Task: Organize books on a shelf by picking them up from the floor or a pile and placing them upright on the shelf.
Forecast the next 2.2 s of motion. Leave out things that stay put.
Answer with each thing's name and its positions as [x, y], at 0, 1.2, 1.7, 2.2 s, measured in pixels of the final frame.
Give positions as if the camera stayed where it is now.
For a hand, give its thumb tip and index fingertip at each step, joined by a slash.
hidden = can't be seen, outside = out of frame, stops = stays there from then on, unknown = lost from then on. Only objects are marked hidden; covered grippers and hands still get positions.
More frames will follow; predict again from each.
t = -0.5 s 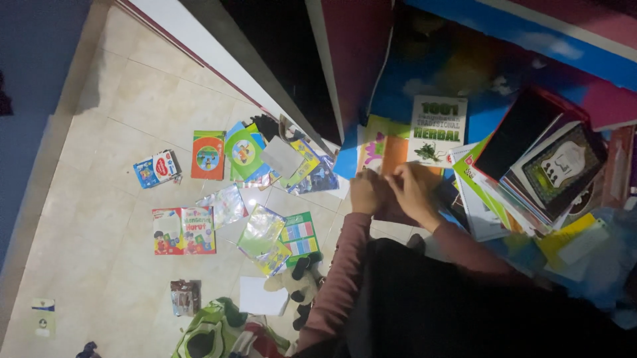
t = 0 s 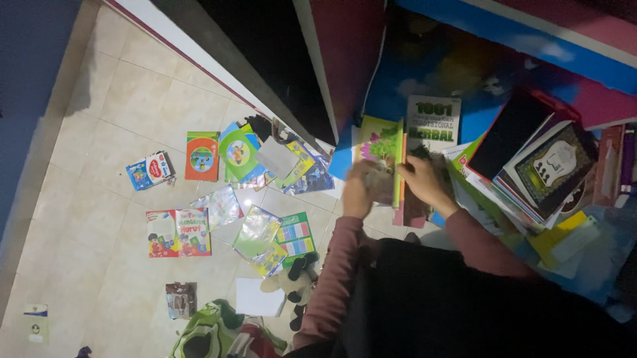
thin orange book: [403, 167] [384, 176] [389, 167] [493, 134]
thin lime green book: [398, 163] [383, 134] stops
left hand: [381, 177]/[376, 168] [366, 169]/[372, 163] [360, 157]/[358, 150] [482, 183]/[452, 139]
right hand: [399, 169]/[399, 166] [392, 178]/[397, 181] [399, 208]/[407, 200] [490, 188]/[504, 172]

